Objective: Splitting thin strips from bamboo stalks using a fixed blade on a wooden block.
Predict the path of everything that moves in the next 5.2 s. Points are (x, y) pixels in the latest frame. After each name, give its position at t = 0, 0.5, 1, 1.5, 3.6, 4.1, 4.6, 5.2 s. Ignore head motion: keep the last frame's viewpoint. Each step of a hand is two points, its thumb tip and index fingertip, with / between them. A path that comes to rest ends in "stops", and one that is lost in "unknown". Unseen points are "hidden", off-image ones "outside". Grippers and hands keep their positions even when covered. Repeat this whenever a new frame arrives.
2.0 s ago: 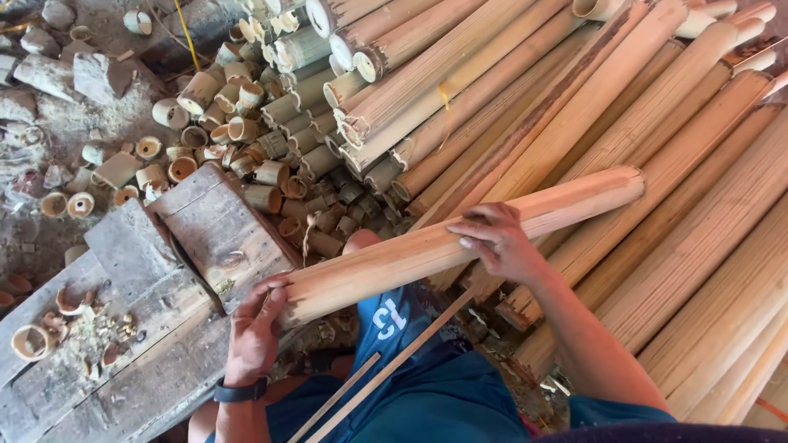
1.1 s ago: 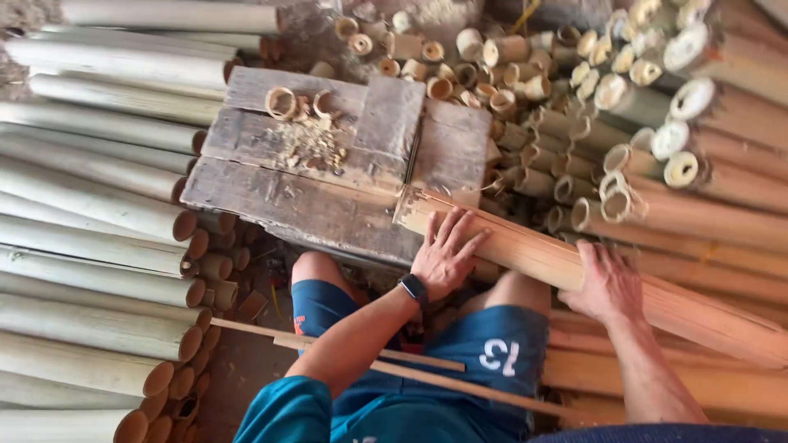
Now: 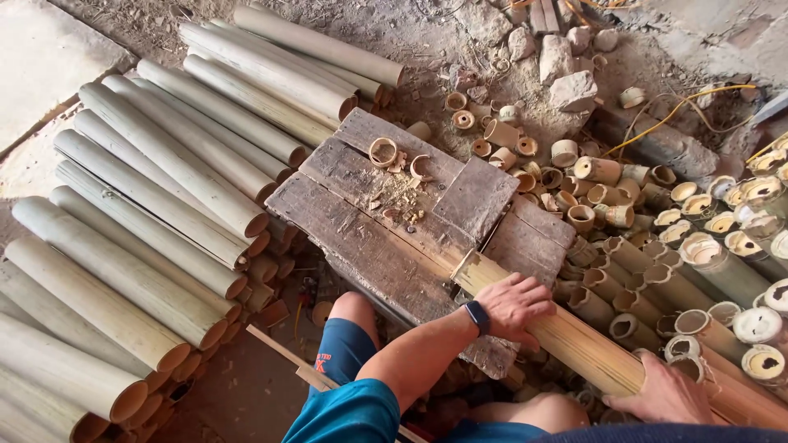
peeled bamboo tube: (622, 369) (620, 367) (629, 359) (628, 361) (542, 418) (563, 430) outside (605, 422)
left hand: (532, 351)/(549, 303) (540, 350)/(549, 295) (543, 338)/(556, 283) (538, 341)/(549, 286) (458, 355)/(442, 353) (471, 374)/(457, 361) (595, 434)/(604, 354) (541, 315)/(520, 298)
right hand: (610, 402)/(645, 365) (614, 398)/(652, 353) (611, 383)/(643, 350) (604, 386)/(642, 355) unknown

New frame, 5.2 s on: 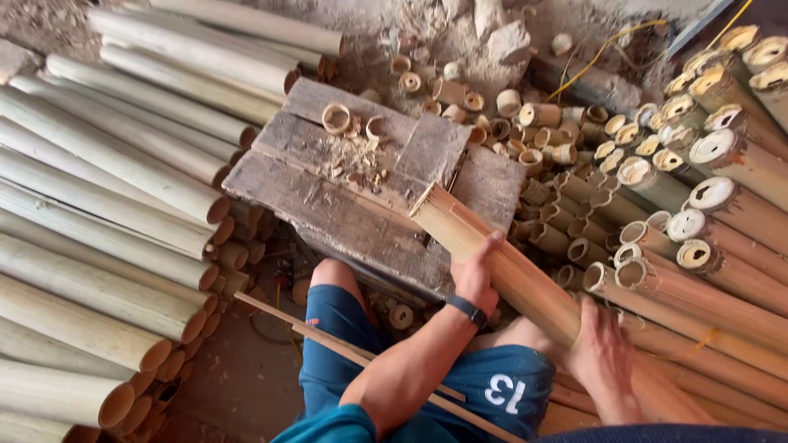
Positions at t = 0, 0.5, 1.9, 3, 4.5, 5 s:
peeled bamboo tube: (566, 322) (579, 296) (582, 273) (589, 273) hidden hidden
left hand: (500, 238)/(480, 230) (497, 288)/(506, 249) (502, 265)/(507, 216) (501, 262)/(506, 213) (303, 40)/(262, 28) outside
right hand: (542, 342)/(582, 289) (556, 319)/(573, 267) (564, 300)/(591, 259) (568, 299)/(588, 263) unknown

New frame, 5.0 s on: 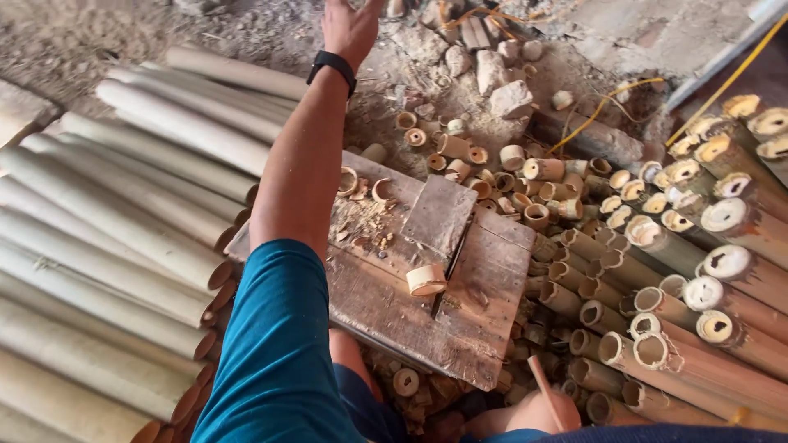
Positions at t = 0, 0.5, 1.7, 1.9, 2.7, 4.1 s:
shorter thin bamboo stick: (349, 440) (349, 440) outside outside outside outside
narrow split bamboo strip: hidden (528, 384) outside outside hidden hidden

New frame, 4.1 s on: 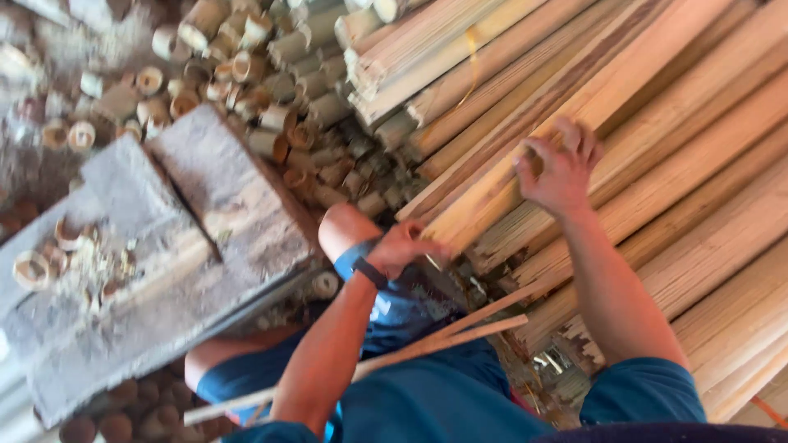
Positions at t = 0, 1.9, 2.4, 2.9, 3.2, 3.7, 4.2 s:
cracked orange bamboo tube: (573, 119) (378, 66) (291, 274) (301, 296) (302, 300) (340, 216) (338, 173)
left hand: (440, 253)/(426, 236) (305, 221)/(204, 159) (112, 347)/(90, 336) (170, 365)/(147, 354) (167, 359)/(162, 368) (278, 268)/(238, 243) (280, 234)/(249, 204)
right hand: (514, 169)/(526, 147) (361, 79)/(366, 42) (418, 213)/(408, 169) (419, 228)/(408, 185) (417, 230)/(408, 187) (424, 184)/(410, 144) (413, 163)/(391, 118)

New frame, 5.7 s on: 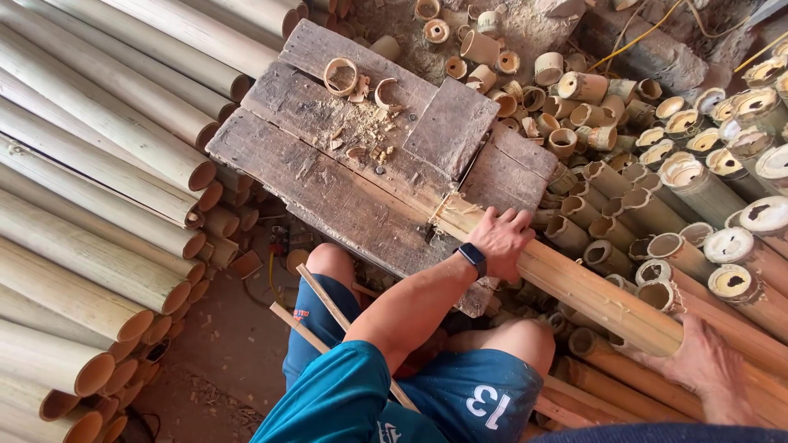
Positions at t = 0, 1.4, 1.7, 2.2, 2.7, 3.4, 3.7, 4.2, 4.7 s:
left hand: (512, 278)/(526, 237) (514, 252)/(531, 217) (510, 266)/(530, 219) (512, 266)/(530, 220) (512, 276)/(526, 223) (509, 264)/(524, 226) (519, 269)/(521, 230) (510, 269)/(523, 231) (513, 249)/(533, 224)
right hand: (635, 359)/(678, 316) (646, 349)/(680, 309) (642, 347)/(677, 308) (632, 346)/(678, 310) (634, 343)/(679, 305) (630, 343)/(672, 310) (633, 344)/(670, 310) (624, 350)/(671, 314) (634, 346)/(683, 310)

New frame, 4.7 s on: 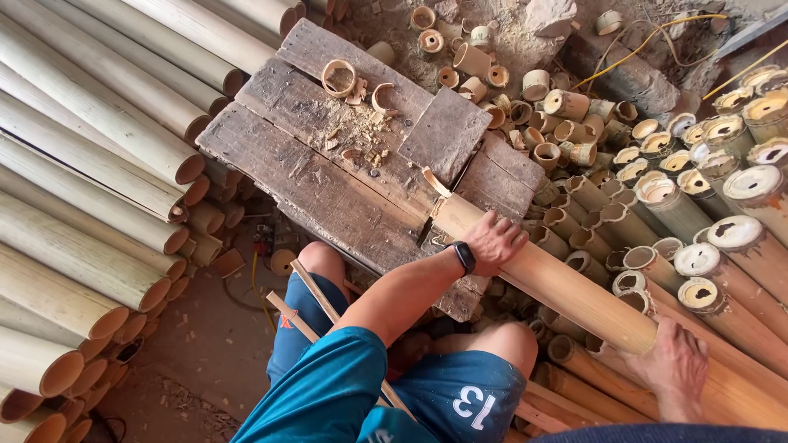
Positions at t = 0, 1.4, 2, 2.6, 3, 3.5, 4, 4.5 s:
cracked orange bamboo tube: (625, 327) (616, 331) (615, 334) (622, 327) (629, 337) (620, 391) (568, 431) (556, 402)
left hand: (501, 254)/(521, 230) (508, 249)/(517, 231) (504, 247)/(514, 232) (500, 241)/(515, 228) (503, 236)/(518, 219) (473, 292)/(468, 224) (335, 305)/(340, 289) (282, 268)/(295, 271)
right hand: (614, 352)/(660, 317) (620, 350)/(638, 317) (619, 351)/(640, 317) (623, 344)/(647, 311) (625, 348)/(637, 315) (620, 400)/(632, 366) (560, 432)/(571, 390) (550, 423)/(558, 379)

